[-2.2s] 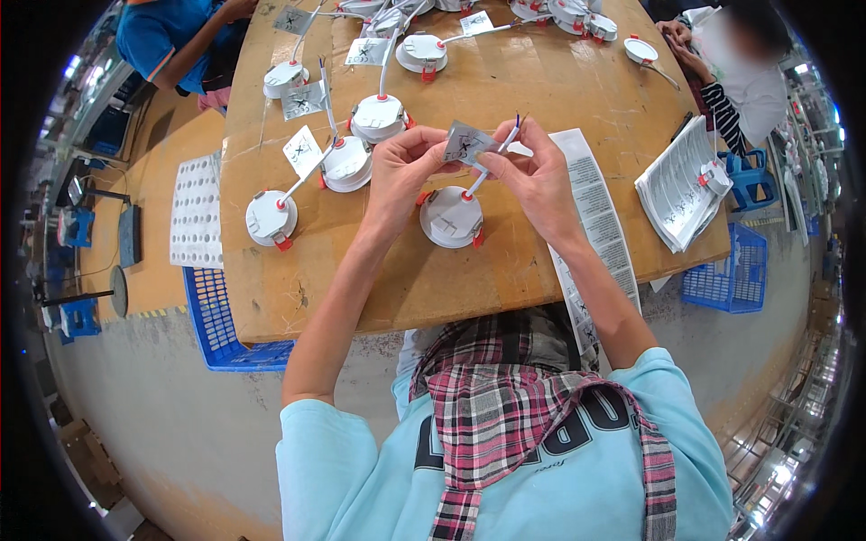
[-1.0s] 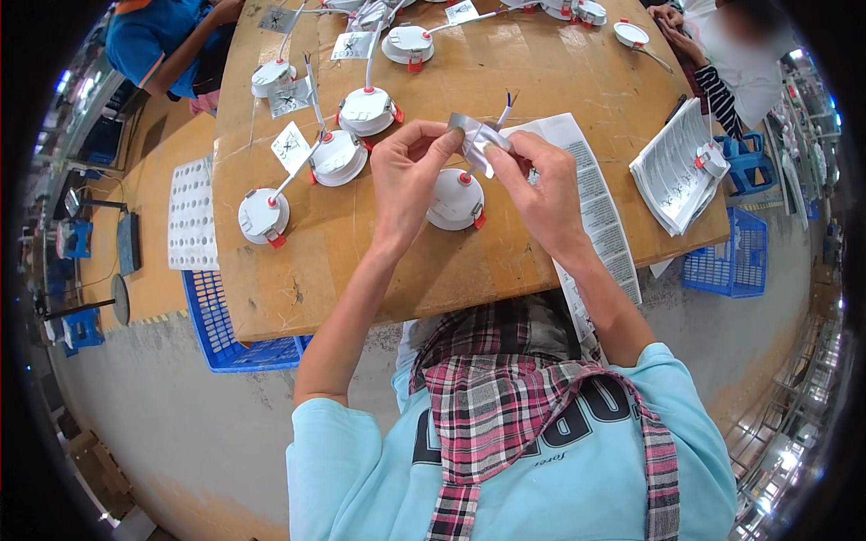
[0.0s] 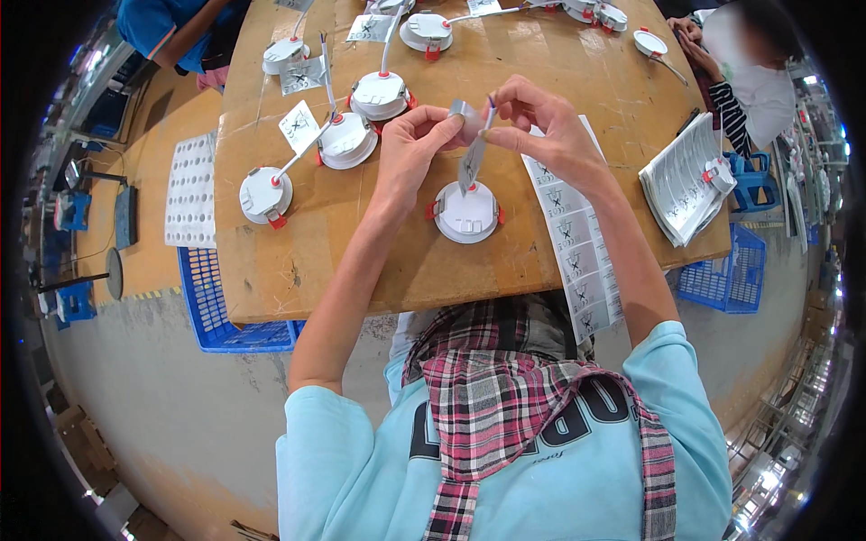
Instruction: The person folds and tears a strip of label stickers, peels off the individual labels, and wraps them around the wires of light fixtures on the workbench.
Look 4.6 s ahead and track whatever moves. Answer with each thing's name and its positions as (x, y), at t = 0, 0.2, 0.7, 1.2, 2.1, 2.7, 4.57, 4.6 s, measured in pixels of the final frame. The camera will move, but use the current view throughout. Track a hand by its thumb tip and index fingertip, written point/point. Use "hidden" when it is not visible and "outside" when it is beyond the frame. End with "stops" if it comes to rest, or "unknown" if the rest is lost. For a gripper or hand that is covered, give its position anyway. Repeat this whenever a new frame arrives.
right hand: (489, 139)/(491, 119) (488, 127)/(499, 121) (495, 123)/(504, 121) (493, 120)/(505, 121) (494, 118)/(507, 119) (496, 120)/(500, 116) (485, 131)/(482, 115) (483, 133)/(482, 116)

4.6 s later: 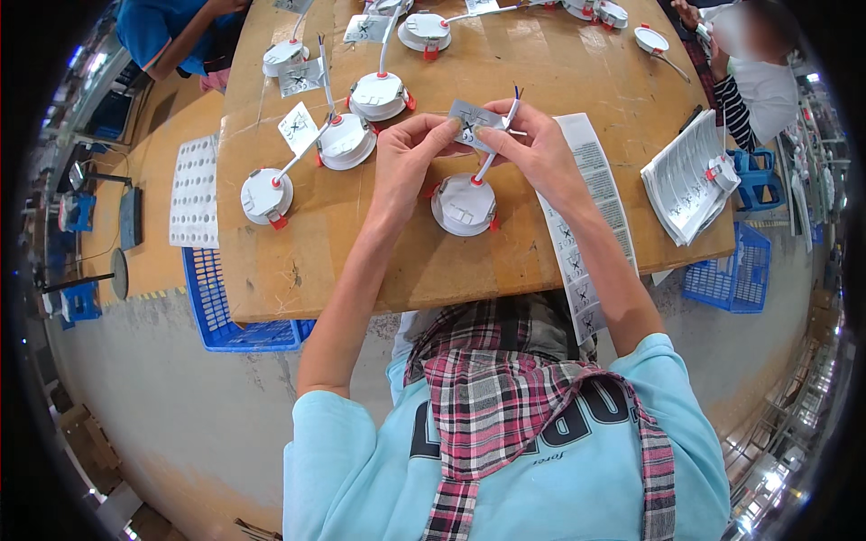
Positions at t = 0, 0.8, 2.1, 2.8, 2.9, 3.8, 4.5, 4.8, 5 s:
white round downlight with wire and red clips: (464, 204) (474, 208) (493, 198) (489, 203) (489, 197) (441, 194) (457, 244) (466, 252) (471, 257)
silver printed label sticker: (475, 126) (475, 129) (482, 127) (477, 130) (493, 121) (465, 86) (497, 138) (509, 151) (524, 156)
left hand: (453, 123)/(463, 127) (456, 126)/(465, 130) (426, 99)/(451, 103) (446, 102)/(466, 110) (433, 97)/(465, 110) (448, 141)/(445, 160) (433, 188)/(419, 205) (450, 190)/(432, 210) (462, 191)/(443, 216)
right hand: (480, 132)/(479, 115) (502, 110)/(481, 117) (502, 120)/(502, 123) (496, 117)/(493, 125) (509, 109)/(502, 119) (584, 95)/(526, 102) (490, 112)/(455, 133) (480, 144)/(463, 142) (485, 161)/(472, 161)

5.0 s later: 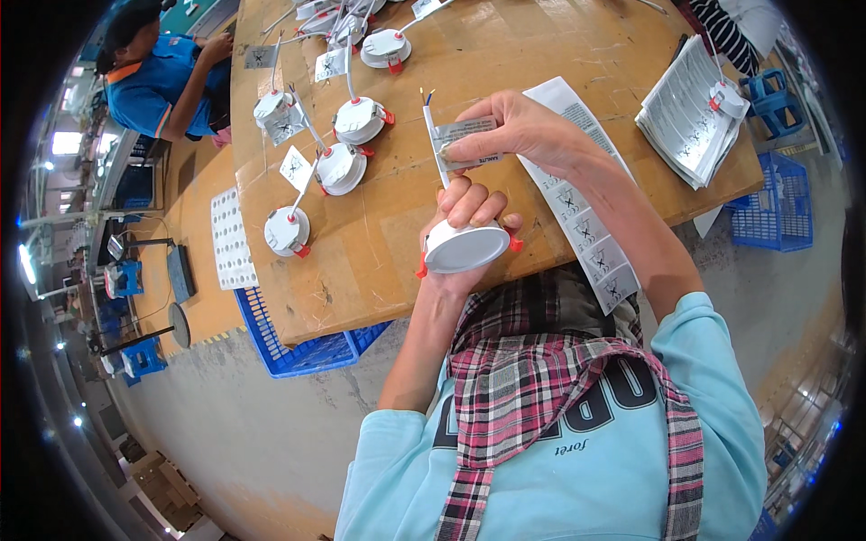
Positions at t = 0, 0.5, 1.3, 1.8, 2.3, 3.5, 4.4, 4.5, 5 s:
white round downlight with wire and red clips: (465, 248) (488, 242) (402, 133) (399, 110) (386, 112) (397, 120) (422, 145) (429, 151) (430, 153)
silver printed label sticker: (465, 143) (495, 134) (390, 75) (360, 60) (342, 71) (342, 71) (400, 72) (400, 80) (384, 82)
left hand: (443, 188)/(431, 215) (461, 178)/(455, 203) (425, 137)/(390, 112) (434, 102)/(387, 97) (417, 104)/(374, 94) (427, 114)/(387, 101) (408, 99)/(402, 95) (411, 104)/(411, 100) (402, 107)/(413, 101)
right hand: (454, 155)/(448, 157) (481, 125)/(460, 126) (559, 131)/(544, 134) (508, 99)/(497, 104) unknown

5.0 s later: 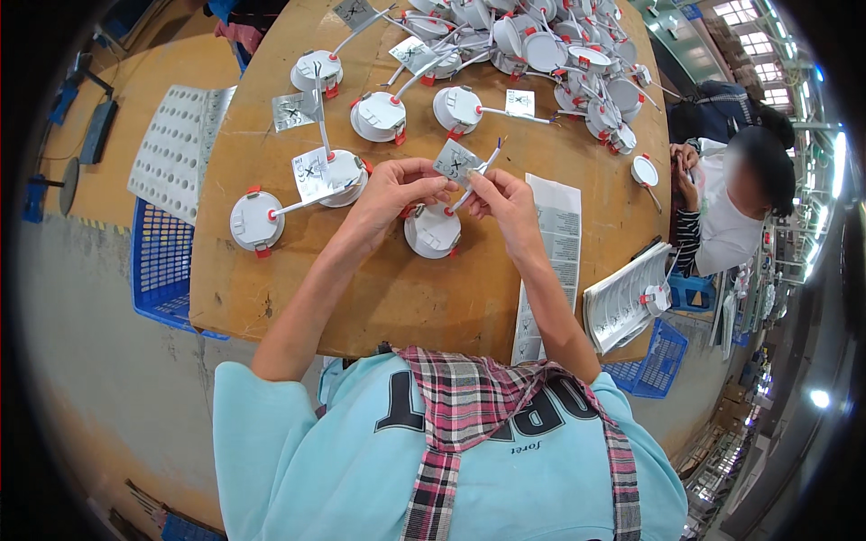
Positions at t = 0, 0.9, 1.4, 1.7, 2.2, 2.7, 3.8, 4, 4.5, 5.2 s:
white round downlight with wire and red clips: (433, 230) (434, 238) (429, 222) (433, 218) (443, 212) hidden (442, 238) stops
silver printed label sticker: (457, 162) (467, 167) (472, 165) (480, 168) (506, 180) (509, 183) (505, 187) (504, 192) (504, 182) (505, 185)
left hand: (443, 181)/(451, 176) (428, 171)/(439, 173) (438, 173)/(444, 170) (452, 189)/(457, 175) (464, 214)/(488, 192) (466, 211)/(486, 169) (507, 181)/(516, 172) (504, 177)/(510, 163) (477, 210)/(482, 198) (464, 201)/(473, 193)
right hand: (474, 177)/(468, 191) (472, 182)/(471, 198) (492, 185)/(490, 186) (504, 203)/(497, 200) (507, 190)/(485, 199) (510, 197)/(502, 199) (513, 210)/(503, 207) (511, 209)/(501, 207) (501, 202)/(491, 203) (493, 202)/(485, 200)

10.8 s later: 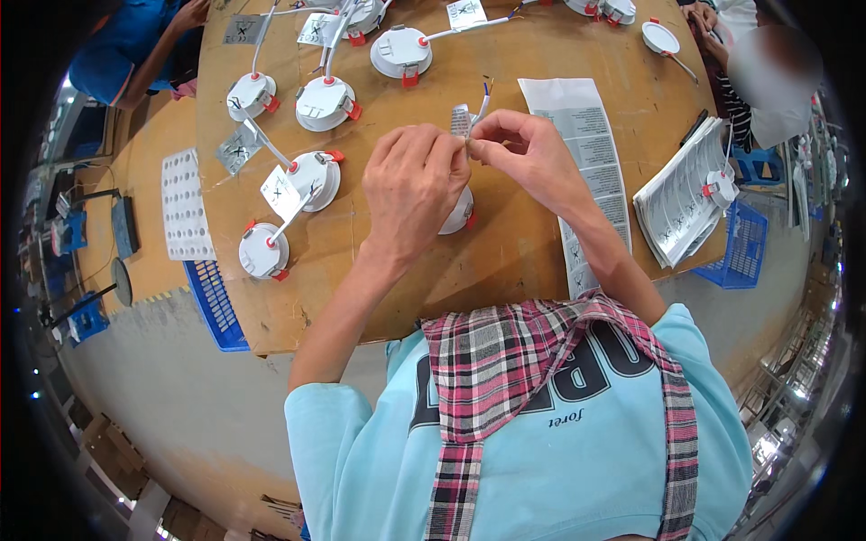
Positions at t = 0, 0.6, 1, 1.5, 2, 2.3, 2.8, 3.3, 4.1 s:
silver printed label sticker: (463, 122) (464, 125) (465, 124) (471, 124) (469, 129) (482, 130) (474, 138) stops
left hand: (455, 150)/(450, 150) (459, 153)/(453, 152) (454, 148)/(452, 141) (460, 151)/(456, 147) (449, 148)/(446, 138) (464, 151)/(466, 133) (473, 115)/(475, 121) stops
right hand: (475, 145)/(473, 145) (479, 149)/(477, 149) (484, 146)/(477, 146) (481, 148)/(477, 148) (489, 143)/(481, 146) (491, 134)/(484, 146) (497, 141)/(486, 150) (497, 148)/(486, 145) (496, 149)/(484, 143)

